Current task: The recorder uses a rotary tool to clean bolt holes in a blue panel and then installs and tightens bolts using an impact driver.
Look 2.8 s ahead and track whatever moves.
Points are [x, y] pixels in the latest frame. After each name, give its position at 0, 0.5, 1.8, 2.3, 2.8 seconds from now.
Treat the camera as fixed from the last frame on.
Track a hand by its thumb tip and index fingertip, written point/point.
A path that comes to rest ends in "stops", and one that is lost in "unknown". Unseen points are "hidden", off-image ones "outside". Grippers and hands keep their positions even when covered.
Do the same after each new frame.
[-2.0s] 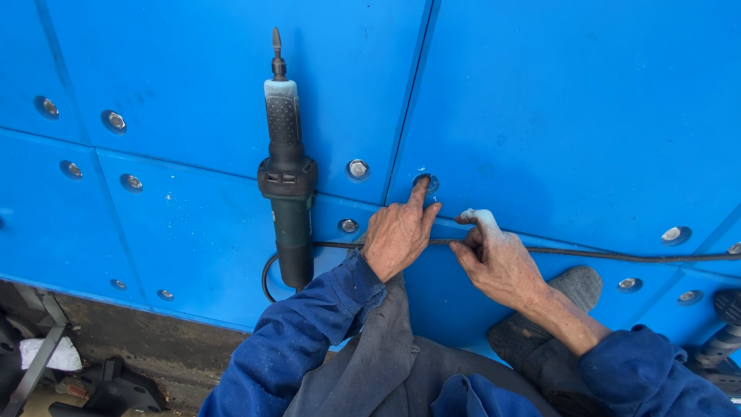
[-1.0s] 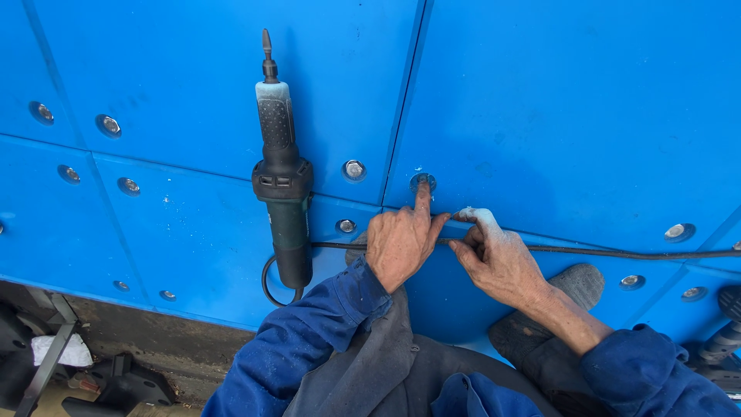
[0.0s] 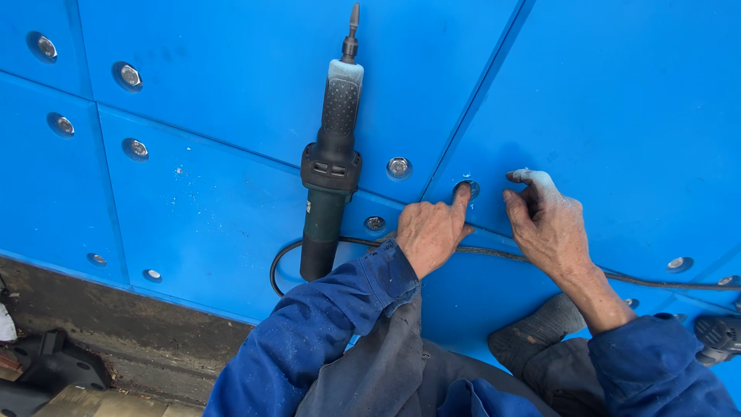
green and black die grinder: [331, 167] [331, 167] [331, 167] [323, 140] [333, 98]
left hand: [470, 231]/[462, 186] [459, 228]/[446, 182] [421, 199]/[415, 192] [346, 206]/[301, 173] [339, 172]/[302, 126]
right hand: [508, 193]/[516, 175] [606, 21]/[617, 4] unknown

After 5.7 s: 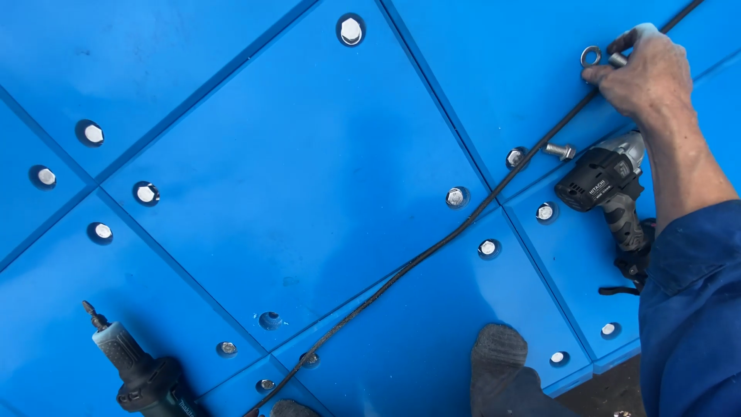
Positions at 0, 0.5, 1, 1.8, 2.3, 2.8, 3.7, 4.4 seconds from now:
silver hex bolt: [619, 60] [671, 15] [544, 116] [289, 402] [275, 397] [256, 355] hidden hidden
flat metal washer: [591, 56] [639, 3] [515, 118] [268, 410] [255, 410] [247, 362] hidden hidden
right hand: [587, 66]/[619, 46] [633, 25]/outside [507, 140]/[522, 118] outside/[286, 389] outside/[281, 393] [260, 364]/[256, 349] [266, 345]/[248, 336] [267, 344]/[249, 333]

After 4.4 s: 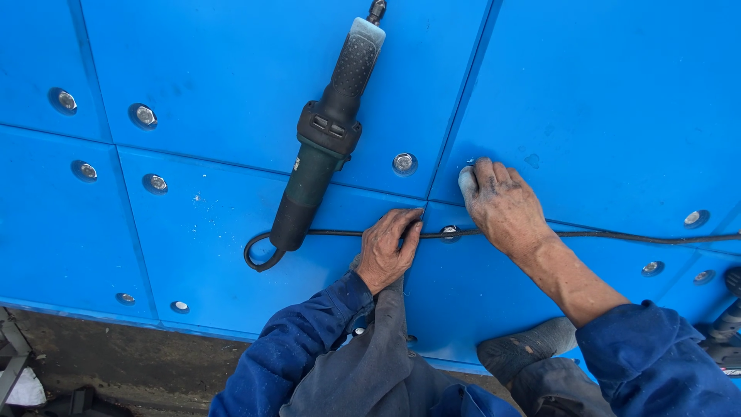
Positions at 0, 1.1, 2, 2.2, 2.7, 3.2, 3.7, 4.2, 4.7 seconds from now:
silver hex bolt: hidden [471, 174] [472, 170] [471, 175] [474, 173] [471, 177] [472, 169] [486, 174] [607, 171]
left hand: [420, 227]/[420, 213] [417, 225]/[417, 211] [416, 225]/[417, 210] [418, 224]/[418, 210] [417, 225]/[417, 210] [418, 224]/[418, 210] [415, 224]/[416, 210] [428, 225]/[431, 205] [478, 191]/[472, 180]
right hand: [479, 193]/[473, 173] [473, 184]/[478, 169] [465, 177]/[488, 179] [476, 185]/[481, 170] [468, 183]/[492, 185] [472, 185]/[476, 174] [463, 173]/[486, 187] [487, 182]/[504, 179] [558, 203]/[566, 196]

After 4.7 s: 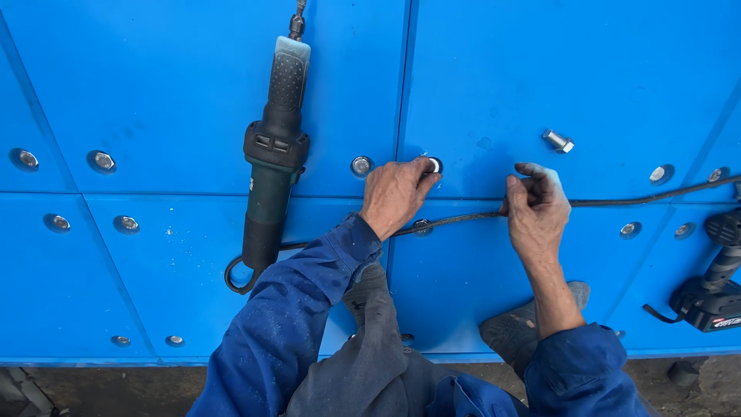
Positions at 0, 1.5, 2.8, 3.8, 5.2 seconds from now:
green and black die grinder: [276, 146] [282, 149] [326, 211] [401, 204] [393, 216]
flat metal washer: [433, 166] [258, 90] stops
left hand: [436, 178]/[430, 168] [302, 186]/[261, 157] [299, 310]/[274, 249] [258, 369]/[292, 331] [229, 296]/[275, 278]
right hand: [513, 177]/[521, 168] [362, 235]/[366, 209] [338, 252]/[368, 202] [423, 175]/[402, 181] [428, 185]/[392, 185]

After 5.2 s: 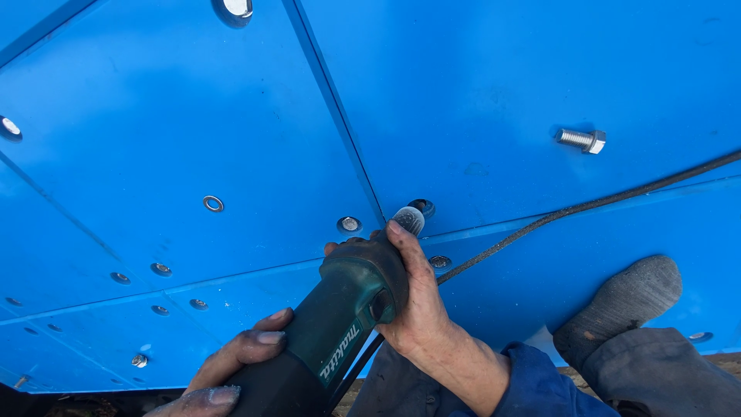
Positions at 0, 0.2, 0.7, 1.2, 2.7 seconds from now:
green and black die grinder: [365, 275] [367, 271] [381, 269] [378, 272] [348, 288]
left hand: [218, 385]/[271, 348] [233, 382]/[280, 349] [311, 334]/[312, 317] [281, 354]/[290, 327] unknown
right hand: [399, 231]/[361, 238] [403, 230]/[374, 234] [418, 218]/[383, 227] [412, 224]/[383, 230] [387, 238]/[364, 236]

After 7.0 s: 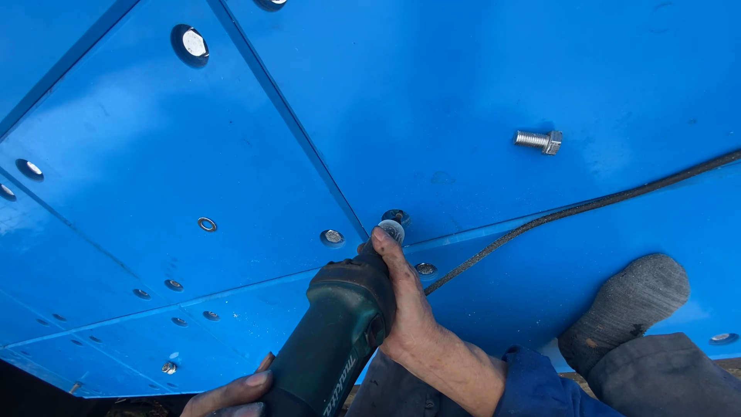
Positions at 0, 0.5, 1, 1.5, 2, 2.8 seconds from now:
green and black die grinder: [352, 293] [359, 297] [293, 360] [294, 320] [239, 294] [223, 285]
right hand: [385, 241]/[361, 251] [388, 244]/[358, 254] [319, 282]/[305, 279] [279, 306]/[293, 272] [438, 200]/[406, 167] [426, 207]/[413, 167]

